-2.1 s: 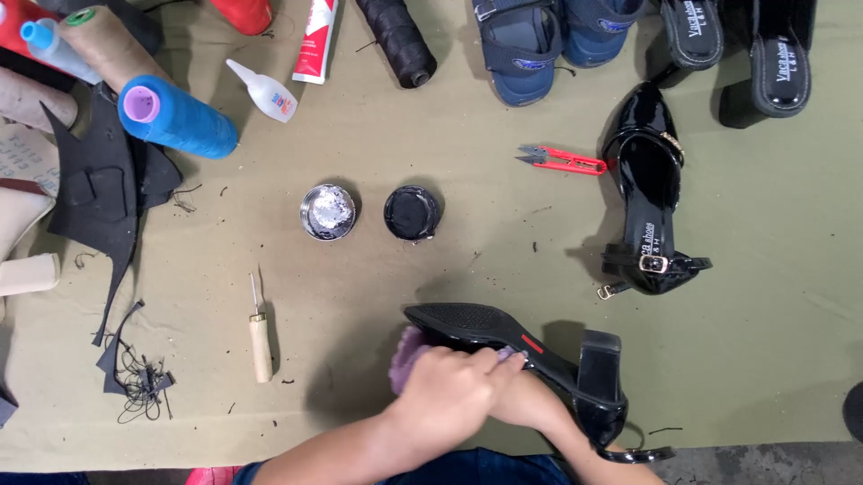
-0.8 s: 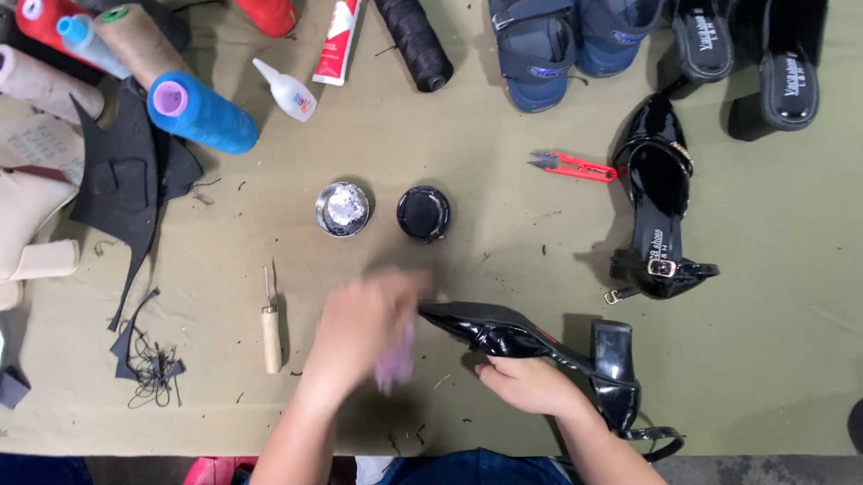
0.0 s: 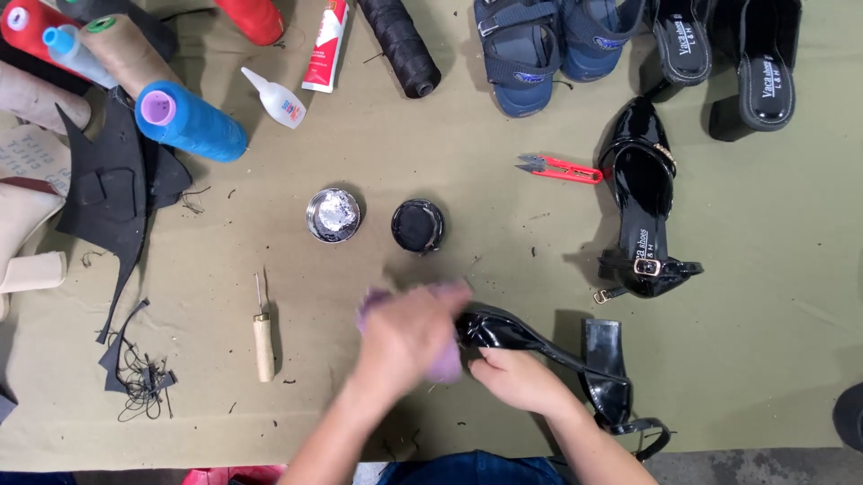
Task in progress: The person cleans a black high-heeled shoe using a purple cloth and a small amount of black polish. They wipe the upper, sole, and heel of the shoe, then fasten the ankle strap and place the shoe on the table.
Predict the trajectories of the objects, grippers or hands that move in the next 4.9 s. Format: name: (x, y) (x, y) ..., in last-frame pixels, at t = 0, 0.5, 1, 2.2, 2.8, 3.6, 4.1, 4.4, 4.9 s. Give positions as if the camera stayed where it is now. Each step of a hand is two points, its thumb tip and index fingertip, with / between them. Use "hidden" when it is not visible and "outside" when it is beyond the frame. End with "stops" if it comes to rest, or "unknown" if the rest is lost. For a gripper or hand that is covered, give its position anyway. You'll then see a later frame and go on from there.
black patent ankle-strap heeled shoe: (539, 345) (535, 329) (533, 335) (542, 297) (545, 297) (551, 297) (542, 299) (545, 293) (548, 292)
purple cloth: (438, 348) (396, 345) (393, 338) (428, 392) (437, 350) (437, 344) (386, 351) (383, 352) (385, 320)
left hand: (431, 348)/(462, 304) (462, 337)/(472, 316) (466, 325)/(487, 304) (436, 330)/(465, 310) (430, 303)/(439, 268) (420, 303)/(426, 268) (445, 334)/(460, 296) (444, 318)/(459, 281) (458, 285)/(462, 247)
right hand: (477, 364)/(498, 372) (489, 353)/(500, 361) (480, 355)/(486, 377) (546, 272)/(510, 279) (528, 278)/(503, 260) (524, 286)/(512, 282) (524, 286)/(508, 282) (525, 283)/(513, 283) (517, 285)/(500, 269)

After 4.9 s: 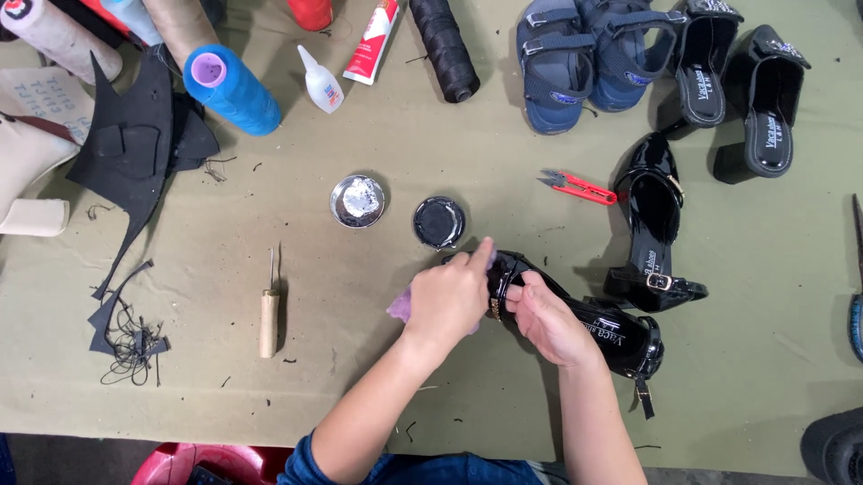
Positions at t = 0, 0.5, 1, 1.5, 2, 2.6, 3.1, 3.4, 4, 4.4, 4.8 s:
black patent ankle-strap heeled shoe: (556, 299) (553, 301) (552, 311) (536, 352) (531, 359) (533, 350) (533, 346) (534, 347) (536, 345) stops
purple cloth: (403, 306) (408, 336) (402, 328) (437, 342) (392, 354) (364, 324) (382, 331) (383, 330) (454, 351) stops
left hand: (478, 279)/(486, 244) (462, 316)/(466, 276) (475, 309)/(483, 258) (437, 288)/(463, 278) (487, 364)/(515, 331) (440, 305)/(462, 277) (448, 315)/(470, 281) (443, 311)/(457, 270) (445, 311)/(463, 270) (444, 307)/(460, 265) (446, 307)/(459, 263)
right hand: (527, 289)/(511, 274) (530, 292)/(516, 280) (494, 326)/(522, 314) (470, 347)/(466, 319) (463, 359)/(460, 367) (476, 350)/(458, 298) (473, 350)/(461, 317) (471, 347)/(472, 346) (476, 351)/(470, 345) (476, 350)/(478, 350) (479, 346)/(483, 350)

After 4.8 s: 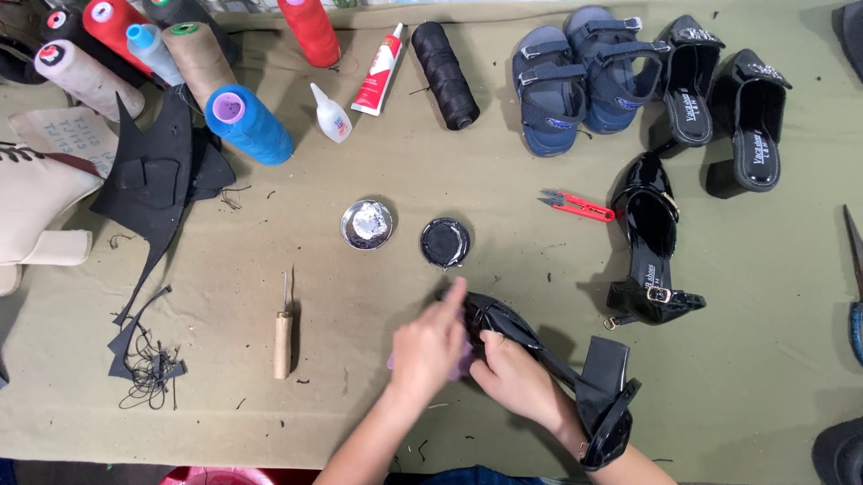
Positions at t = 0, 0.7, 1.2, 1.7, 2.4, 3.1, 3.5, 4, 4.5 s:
black patent ankle-strap heeled shoe: (539, 353) (549, 328) (545, 335) (540, 327) (540, 328) (548, 324) (559, 314) stops
purple cloth: (461, 361) (397, 352) (394, 326) (402, 329) (396, 339) (411, 340) (426, 314) (473, 341) (432, 323)
left hand: (450, 324)/(460, 281) (468, 322)/(490, 291) (458, 309)/(493, 282) (469, 322)/(494, 296) (477, 328)/(502, 307) (414, 291)/(420, 282) (432, 258)/(443, 256) (471, 306)/(488, 296) (513, 334)/(525, 328)
right hand: (483, 361)/(487, 365) (533, 370)/(536, 334) (553, 375)/(557, 343) (555, 364)/(551, 319) (551, 365)/(556, 330) (542, 345)/(561, 336) (548, 339)/(572, 339) (553, 336)/(559, 313) (563, 340)/(580, 329)

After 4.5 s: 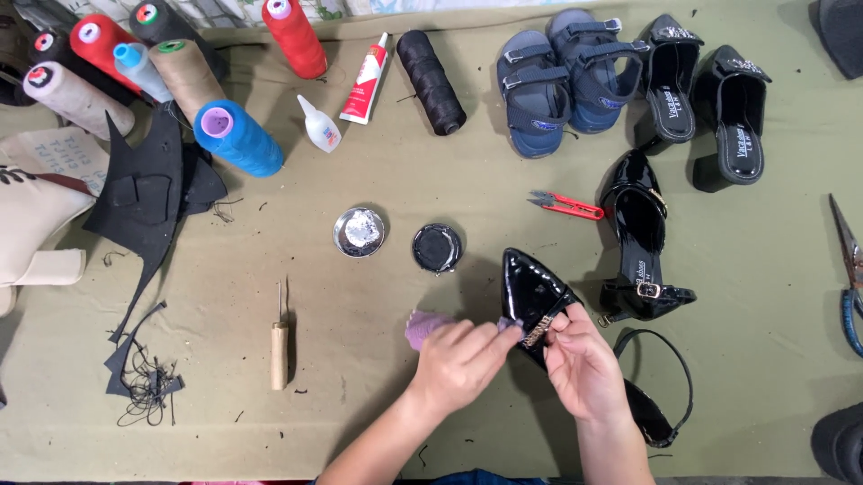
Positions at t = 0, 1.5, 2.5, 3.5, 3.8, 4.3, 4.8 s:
black patent ankle-strap heeled shoe: (553, 310) (554, 310) (552, 308) (529, 298) (524, 305) (536, 319) (581, 327)
purple cloth: (425, 327) (435, 331) (440, 330) (423, 360) (438, 358) (426, 358) (412, 328)
left hand: (506, 336)/(517, 329) (508, 340)/(524, 337) (516, 335)/(530, 331) (400, 322)/(401, 306) (416, 326)/(419, 318) (499, 376)/(511, 367) (430, 266)/(439, 257)
right hand: (557, 339)/(573, 328) (563, 345)/(585, 340) (558, 340)/(547, 300) (538, 320)/(531, 291) (529, 318)/(523, 288) (565, 338)/(562, 334) (629, 370)/(621, 337)

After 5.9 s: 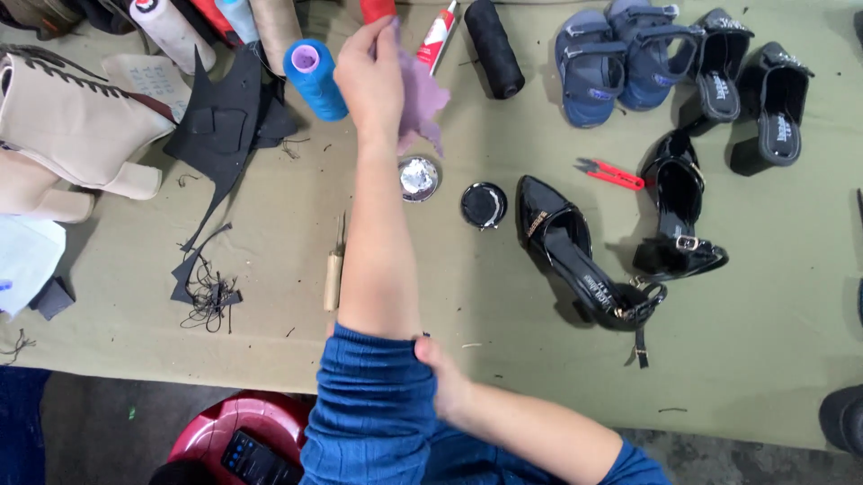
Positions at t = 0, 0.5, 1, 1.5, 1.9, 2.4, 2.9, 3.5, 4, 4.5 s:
black patent ankle-strap heeled shoe: (577, 263) (577, 263) (577, 263) (578, 243) (557, 281) (560, 290) (567, 289) (550, 303) (553, 306) (556, 305)
purple cloth: (421, 102) (414, 219) (451, 265) (412, 306) (453, 321) (496, 301) (486, 299) (481, 286) (486, 292) (494, 300)
left hand: (384, 31)/(393, 17) (476, 209)/(497, 194) (443, 222)/(452, 211) (380, 262)/(383, 248) (443, 272)/(446, 257) (491, 271)/(501, 256) (490, 269)/(496, 255) (479, 231)/(483, 231) (481, 240)/(487, 241) (489, 255)/(495, 257)
right hand: (415, 347)/(374, 347) (656, 407)/(611, 381) (674, 312)/(589, 300) (618, 300)/(612, 272) (584, 357)/(583, 339) (605, 355)/(594, 368) (614, 358)/(618, 367) (581, 371)/(581, 325) (584, 371)/(584, 327) (587, 374)/(591, 322)

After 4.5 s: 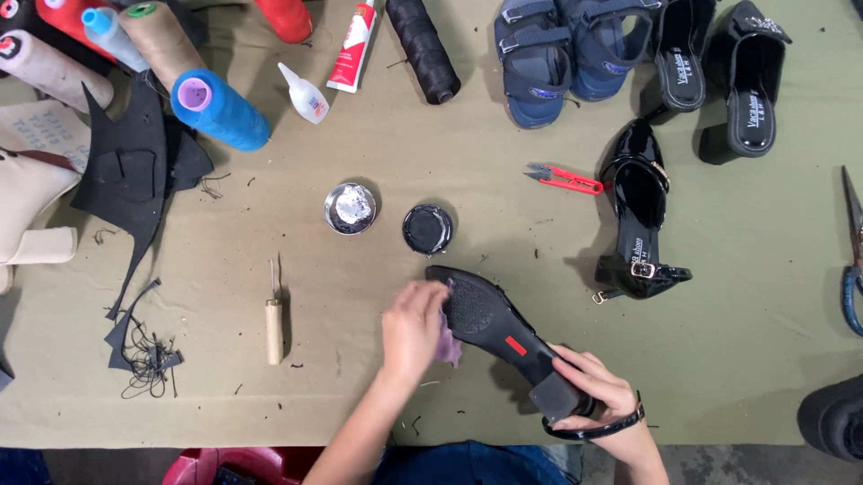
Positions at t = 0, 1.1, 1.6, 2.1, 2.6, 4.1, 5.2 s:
purple cloth: (448, 342) (413, 303) (415, 338) (428, 349) (441, 361) (446, 380) (440, 331)
left hand: (439, 292)/(446, 292) (416, 241)/(420, 242) (489, 332)/(493, 328) (459, 326)/(470, 315) (524, 368)/(531, 360) (529, 385)/(531, 374) (434, 269)/(440, 270)
right hand: (548, 421)/(551, 359) (549, 431)/(559, 368) (552, 428)/(560, 362) (539, 432)/(546, 374) (539, 435)/(544, 375) (550, 432)/(557, 371) (547, 438)/(552, 380)

